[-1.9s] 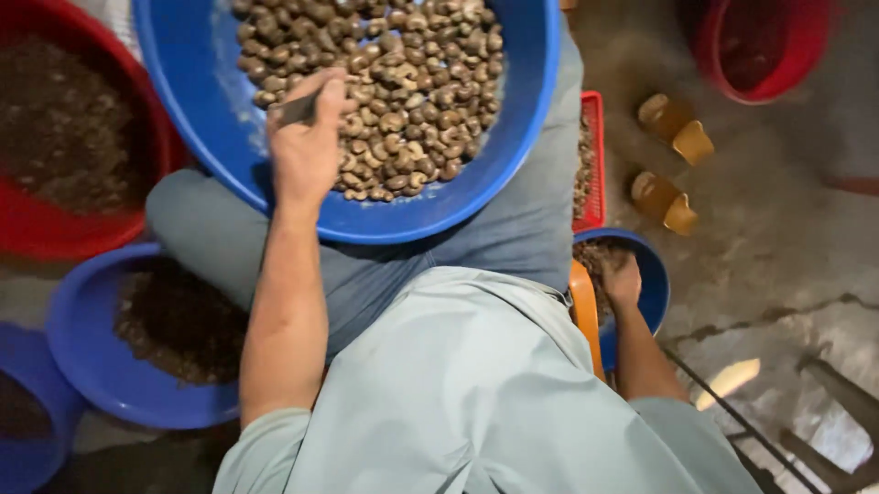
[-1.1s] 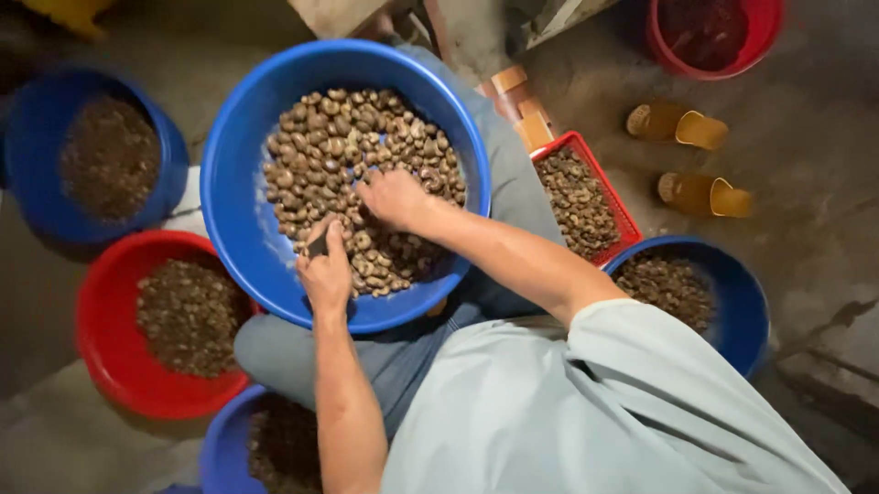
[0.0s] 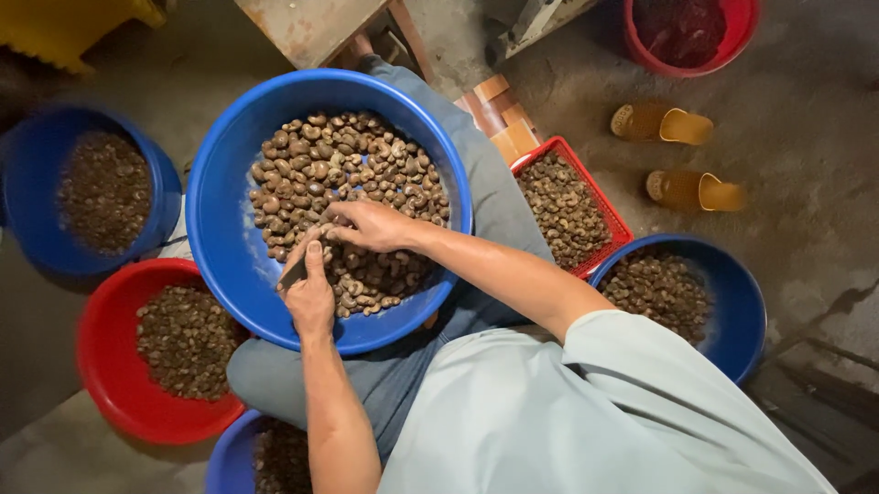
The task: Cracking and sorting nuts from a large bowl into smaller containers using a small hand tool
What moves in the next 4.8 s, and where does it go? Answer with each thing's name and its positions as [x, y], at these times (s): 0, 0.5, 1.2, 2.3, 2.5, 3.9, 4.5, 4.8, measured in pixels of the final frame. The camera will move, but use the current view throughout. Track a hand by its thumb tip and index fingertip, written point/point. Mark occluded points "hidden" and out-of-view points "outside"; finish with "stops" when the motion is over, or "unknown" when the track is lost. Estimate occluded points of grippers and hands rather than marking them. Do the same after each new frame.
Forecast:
small flat metal knife: [295, 272] [287, 270] [287, 271] [287, 267] [284, 268] [289, 268] [298, 275] [315, 251]
left hand: [310, 239]/[314, 226] [302, 243]/[307, 230] [303, 243]/[308, 231] [299, 243]/[307, 231] [296, 244]/[305, 231] [300, 242]/[309, 232] [317, 241]/[328, 239] [303, 256]/[302, 243]
right hand: [329, 232]/[328, 222] [327, 230]/[332, 221] [332, 232]/[327, 213] [333, 233]/[321, 204] [330, 230]/[317, 215] [327, 232]/[320, 221] [330, 238]/[324, 225] [330, 232]/[322, 201]

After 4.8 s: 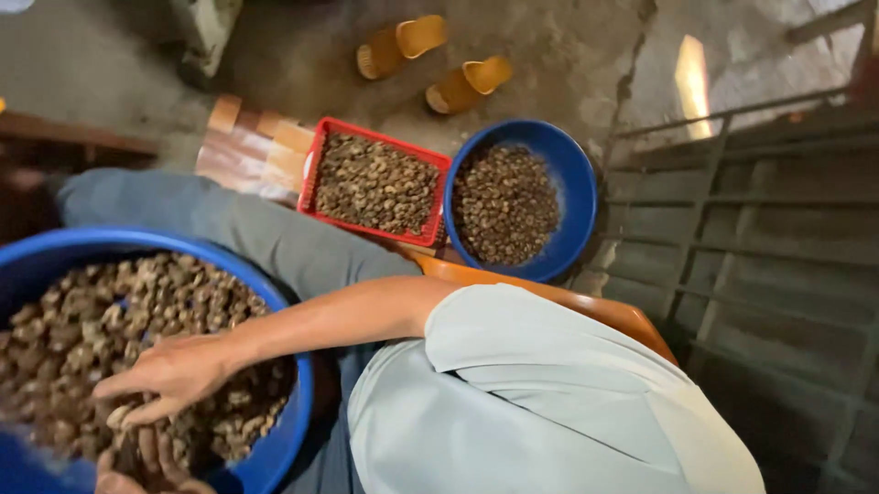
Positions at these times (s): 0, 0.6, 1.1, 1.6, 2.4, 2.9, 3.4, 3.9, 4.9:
small flat metal knife: [128, 460] [137, 459] outside outside outside outside outside outside outside
brown cashew nut: hidden hidden hidden hidden [41, 472] [58, 463] [67, 464] [61, 469] [54, 460]
left hand: [110, 485]/[108, 462] [106, 477]/[112, 458] outside/[75, 475] outside/[42, 486] outside/[17, 490] outside/[27, 482] outside/[41, 477] outside/[31, 485] outside/[33, 485]
right hand: [134, 421]/[95, 400] [449, 180]/[450, 172] [381, 147]/[384, 134] [76, 420]/[50, 418] [46, 464]/[26, 459] [80, 452]/[46, 446] [94, 453]/[55, 447] [73, 469]/[44, 464] [76, 457]/[44, 444]

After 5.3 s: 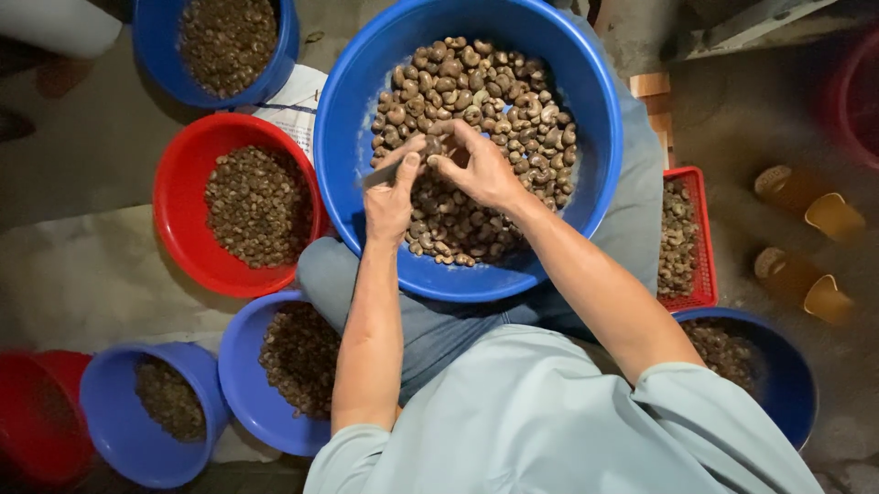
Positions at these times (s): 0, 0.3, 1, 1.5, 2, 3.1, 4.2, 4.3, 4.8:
small flat metal knife: [389, 172] [388, 170] [388, 169] [383, 169] [394, 170] [407, 172] [406, 171] [405, 174] [396, 173]
right hand: [433, 157]/[431, 128] [436, 156]/[429, 128] [433, 153]/[425, 127] [437, 151]/[432, 128] [438, 154]/[435, 131] [703, 203]/[713, 189] [471, 123]/[463, 101] [461, 122]/[456, 93] [443, 139]/[446, 129]

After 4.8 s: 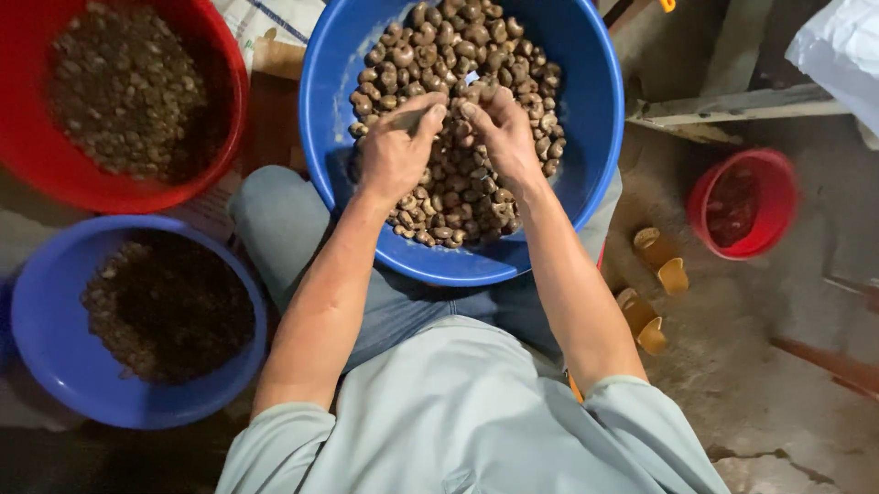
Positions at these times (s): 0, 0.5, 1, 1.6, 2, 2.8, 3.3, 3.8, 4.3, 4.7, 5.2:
small flat metal knife: [407, 122] [415, 122] [423, 131] [421, 127] [412, 124] [418, 128] [421, 129] [425, 127] [413, 123] [415, 124] [422, 128]
brown cashew nut: [457, 108] [474, 116] [478, 119] [469, 128] [465, 124] [465, 128] [470, 127] [476, 127] [475, 125] [468, 121] [470, 119]
left hand: [439, 111]/[444, 96] [456, 118]/[466, 108] [465, 124]/[471, 117] [467, 125]/[474, 121] [455, 114]/[458, 106] [464, 121]/[469, 112] [465, 121]/[468, 114] [465, 122]/[473, 112] [457, 114]/[464, 104] [459, 114]/[461, 105] [467, 117]/[475, 106]
right hand: [466, 105]/[467, 96] [468, 131]/[468, 94] [466, 130]/[471, 93] [462, 137]/[467, 95] [458, 137]/[467, 101] [462, 140]/[466, 102] [468, 137]/[467, 104] [470, 133]/[463, 104] [471, 128]/[464, 98] [471, 124]/[458, 100] [487, 114]/[466, 102]

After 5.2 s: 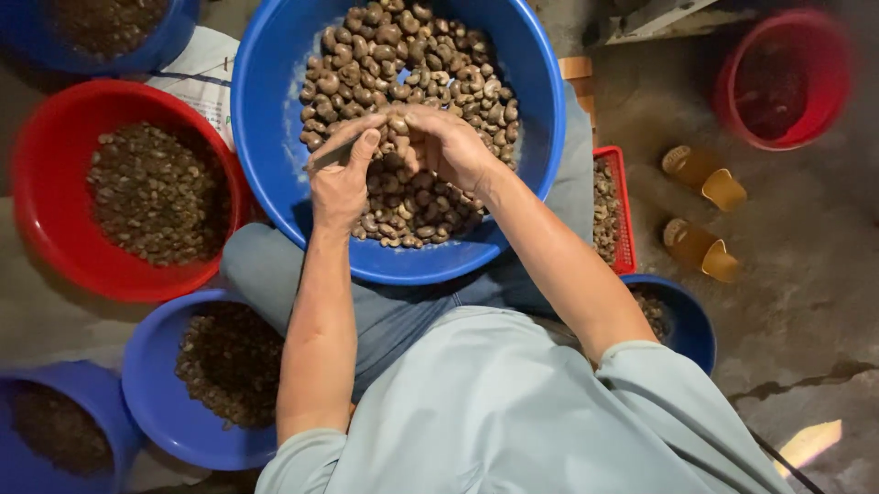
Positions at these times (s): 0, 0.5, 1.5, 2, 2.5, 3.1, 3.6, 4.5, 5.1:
small flat metal knife: [336, 155] [325, 150] [351, 151] [356, 156] [348, 155] [354, 161] [356, 155] [361, 162] [356, 156]
left hand: [372, 130]/[380, 116] [355, 124]/[362, 115] [378, 137]/[379, 125] [379, 145]/[378, 128] [378, 137]/[385, 129] [393, 146]/[401, 134] [393, 141]/[402, 133] [403, 145]/[406, 135] [385, 144]/[386, 128]
right hand: [410, 115]/[388, 110] [466, 106]/[461, 104] [649, 215]/[659, 205] [461, 124]/[454, 107] [446, 126]/[454, 108] [412, 143]/[408, 116] [409, 150]/[412, 129] [412, 148]/[408, 139] [628, 170]/[625, 168]

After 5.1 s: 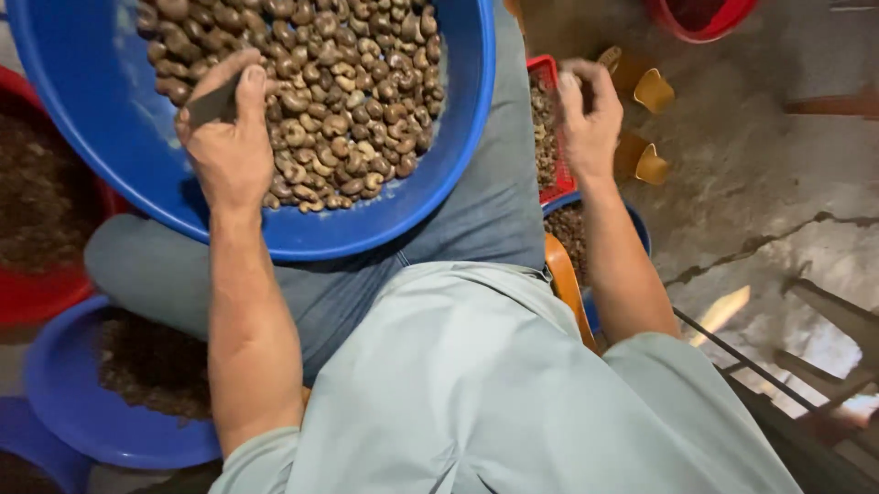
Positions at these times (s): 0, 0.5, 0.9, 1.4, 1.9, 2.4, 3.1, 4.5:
small flat metal knife: [214, 104] [245, 100] [254, 108] [257, 102] [221, 103] [199, 103] [189, 104] [203, 108]
left hand: [252, 83]/[249, 59] [270, 91]/[265, 63] [273, 90]/[264, 64] [269, 87]/[258, 60] [254, 77]/[255, 47] [247, 73]/[261, 55] [235, 74]/[246, 54] [249, 75]/[258, 58]
right hand: [561, 80]/[557, 78] [584, 210]/[592, 207] [481, 34]/[474, 1] [371, 21]/outside [279, 56]/[266, 41] [275, 69]/[276, 59] [277, 69]/[269, 48] [304, 74]/[296, 40]

